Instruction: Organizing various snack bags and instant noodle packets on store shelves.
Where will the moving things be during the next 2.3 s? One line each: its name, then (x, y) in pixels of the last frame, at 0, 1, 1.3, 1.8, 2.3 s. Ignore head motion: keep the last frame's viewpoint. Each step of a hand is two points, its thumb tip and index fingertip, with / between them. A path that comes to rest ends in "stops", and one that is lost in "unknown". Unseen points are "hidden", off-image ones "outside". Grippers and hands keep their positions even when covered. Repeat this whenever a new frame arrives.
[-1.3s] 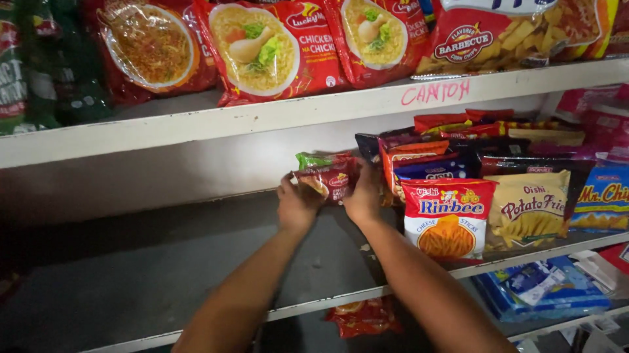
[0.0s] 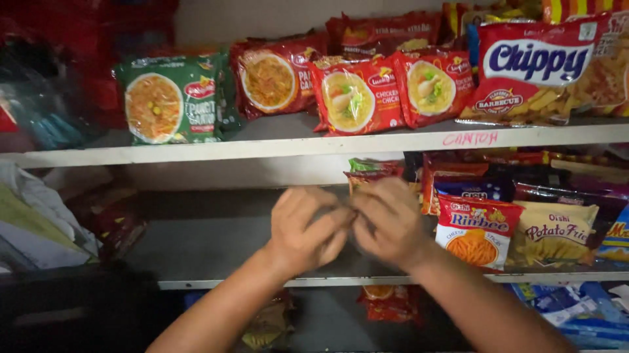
red chicken noodle packet: (360, 96) (370, 98) (360, 77) (362, 96) (375, 181)
red chicken noodle packet: hidden (370, 54) (359, 23) (365, 53) (347, 122)
left hand: (344, 220)/(349, 208) (356, 105)/(330, 72) (340, 95)/(312, 73) (346, 101)/(324, 74) (347, 191)/(331, 190)
right hand: (358, 210)/(356, 198) (418, 86)/(420, 75) (399, 101)/(424, 68) (382, 117)/(410, 97) (397, 191)/(419, 167)

